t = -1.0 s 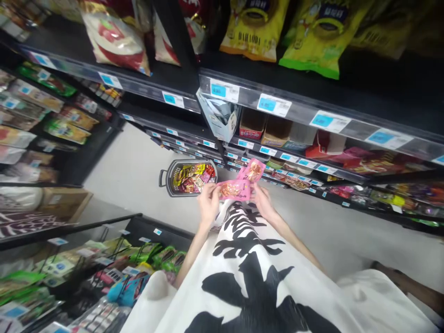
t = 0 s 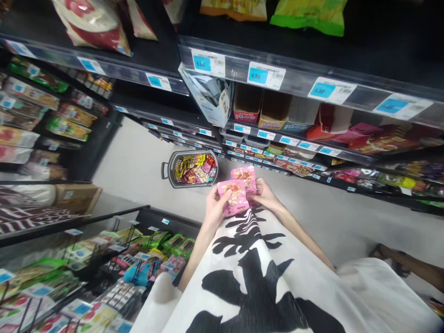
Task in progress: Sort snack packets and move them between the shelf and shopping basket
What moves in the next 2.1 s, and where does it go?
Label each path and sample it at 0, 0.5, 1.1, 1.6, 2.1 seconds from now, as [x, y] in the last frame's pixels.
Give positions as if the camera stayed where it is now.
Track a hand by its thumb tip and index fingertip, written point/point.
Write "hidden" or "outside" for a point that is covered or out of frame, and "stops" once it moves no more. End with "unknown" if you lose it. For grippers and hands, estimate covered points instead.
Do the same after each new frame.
bunch of pink snack packets: [237, 191] [240, 187] [238, 193] [231, 186] [243, 168]
left hand: [232, 190]/[228, 186] [239, 179]/[234, 176] [229, 183]/[227, 183] [233, 179]/[229, 177] [235, 163]/[238, 157]
right hand: [246, 197]/[253, 186] [241, 200]/[242, 191] [246, 192]/[245, 184] [232, 192]/[242, 175] unknown

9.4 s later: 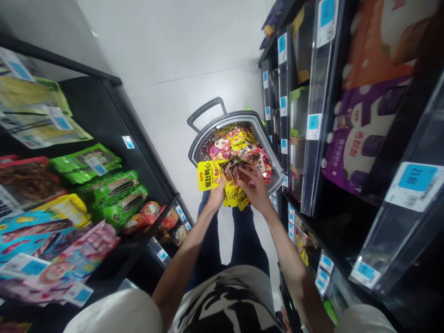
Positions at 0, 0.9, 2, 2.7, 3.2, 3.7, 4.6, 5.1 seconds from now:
bunch of yellow snack packets: [228, 179] [250, 198] [262, 212] [278, 209] [271, 210] [260, 204] [256, 210] outside
left hand: [225, 174]/[227, 171] [242, 189]/[240, 178] [254, 221]/[244, 215] [262, 220]/[264, 201] [224, 148]/[223, 138] [228, 144]/[232, 143] [227, 147]/[232, 142] outside
right hand: [239, 180]/[239, 169] [254, 206]/[259, 196] [269, 208]/[272, 196] [297, 219]/[280, 199] [271, 204]/[274, 200] [260, 199]/[263, 196] [258, 200]/[255, 194] unknown

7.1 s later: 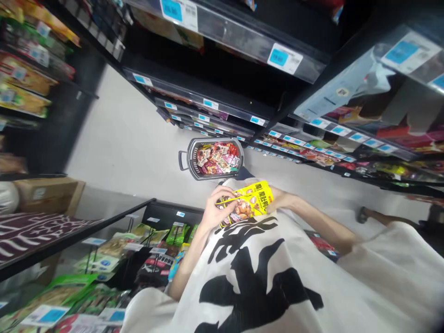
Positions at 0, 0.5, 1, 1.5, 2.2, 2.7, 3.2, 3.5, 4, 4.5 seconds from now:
bunch of yellow snack packets: [245, 203] [249, 222] [262, 213] [290, 216] [327, 205] [328, 219] [325, 224] [327, 225] [325, 202] [392, 197]
left hand: [237, 201]/[234, 200] [242, 244]/[246, 234] [262, 214]/[259, 208] [291, 227]/[295, 214] [333, 209]/[322, 194] [328, 213]/[319, 199] [346, 206]/[341, 194] [343, 193]/[331, 205] [330, 185]/[320, 184] [397, 173]/[386, 173]
right hand: [265, 208]/[246, 188] [256, 245]/[246, 206] [268, 220]/[263, 197] [301, 226]/[287, 205] [340, 203]/[327, 188] [332, 218]/[321, 206] [329, 220]/[320, 208] [324, 221]/[314, 206] [326, 194]/[320, 191] [393, 197]/[377, 183]

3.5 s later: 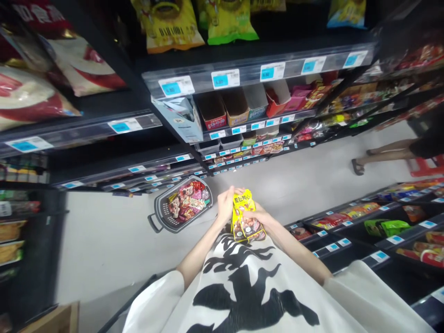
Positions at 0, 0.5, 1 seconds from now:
bunch of yellow snack packets: [246, 216] [247, 194] [292, 158]
left hand: [234, 184]/[242, 196] [236, 179]/[240, 179] [274, 139]/[279, 141]
right hand: [242, 215]/[240, 203] [240, 188]/[242, 186] [290, 158]/[281, 151]

